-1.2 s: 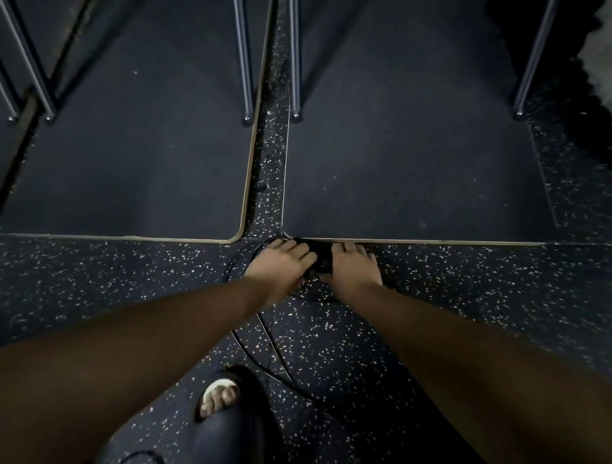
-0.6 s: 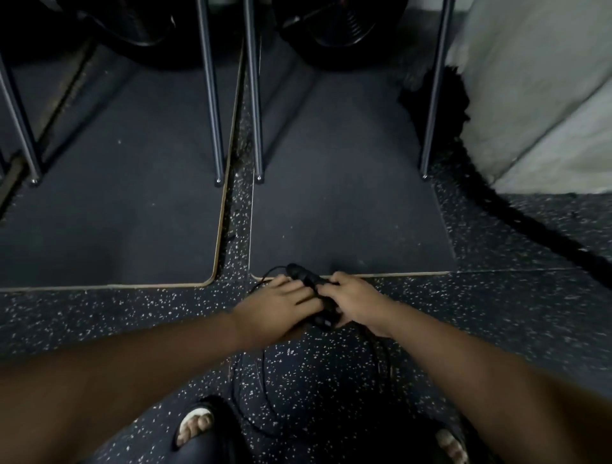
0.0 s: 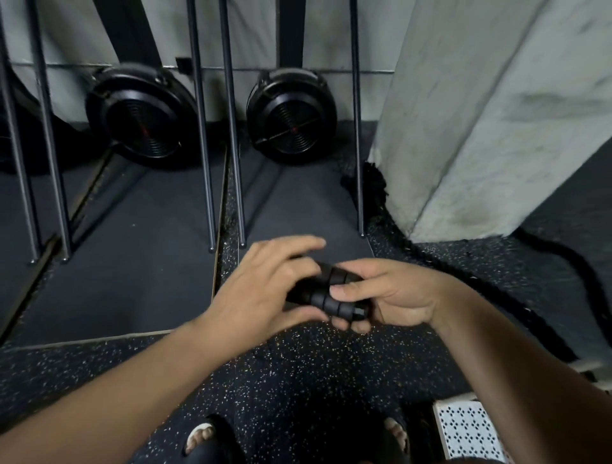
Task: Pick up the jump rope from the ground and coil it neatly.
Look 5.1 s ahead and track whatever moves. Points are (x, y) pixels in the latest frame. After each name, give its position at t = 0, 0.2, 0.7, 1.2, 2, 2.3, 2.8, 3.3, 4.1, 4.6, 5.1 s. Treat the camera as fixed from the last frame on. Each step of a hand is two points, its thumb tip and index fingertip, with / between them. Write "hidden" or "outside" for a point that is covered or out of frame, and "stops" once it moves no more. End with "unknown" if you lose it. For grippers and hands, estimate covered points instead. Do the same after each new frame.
black jump rope with foam handles: (327, 291) (311, 278) (280, 257) (329, 245) (292, 353) (343, 222) (293, 341) (333, 290) (328, 283) (331, 225) (309, 312)
left hand: (326, 313)/(318, 263) (258, 225)/(271, 216) (285, 281)/(283, 305) (285, 259)/(264, 300) (300, 253)/(272, 293) (311, 260)/(298, 303) (304, 257)/(270, 288) (324, 295)/(308, 305) (318, 303)/(310, 307) (311, 263)/(307, 291) (317, 285)/(299, 292)
right hand: (329, 297)/(313, 298) (336, 302)/(297, 283) (293, 283)/(279, 264) (346, 271)/(332, 249) (332, 363)/(314, 343) (350, 251)/(339, 222) (334, 358)/(296, 333) (351, 306)/(351, 291) (346, 292)/(357, 282) (360, 248)/(362, 240) (332, 313)/(339, 303)

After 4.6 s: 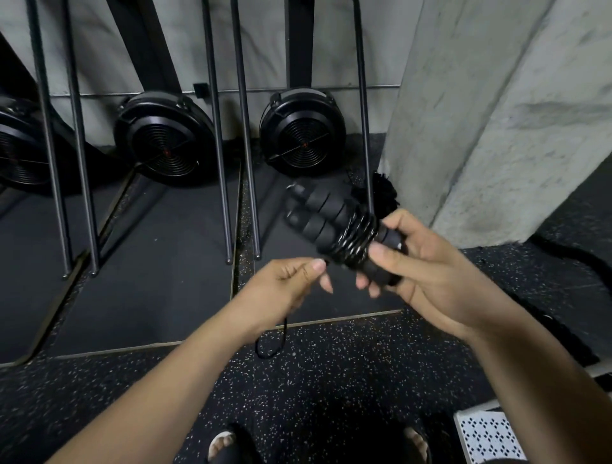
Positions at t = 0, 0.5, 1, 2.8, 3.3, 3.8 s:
black jump rope with foam handles: (346, 234) (328, 315) (386, 288) outside outside outside
left hand: (328, 269)/(326, 296) (334, 290)/(318, 297) (366, 287)/(393, 302) unknown
right hand: (373, 254)/(375, 247) (349, 317)/(355, 306) (419, 313)/(416, 299) outside outside outside

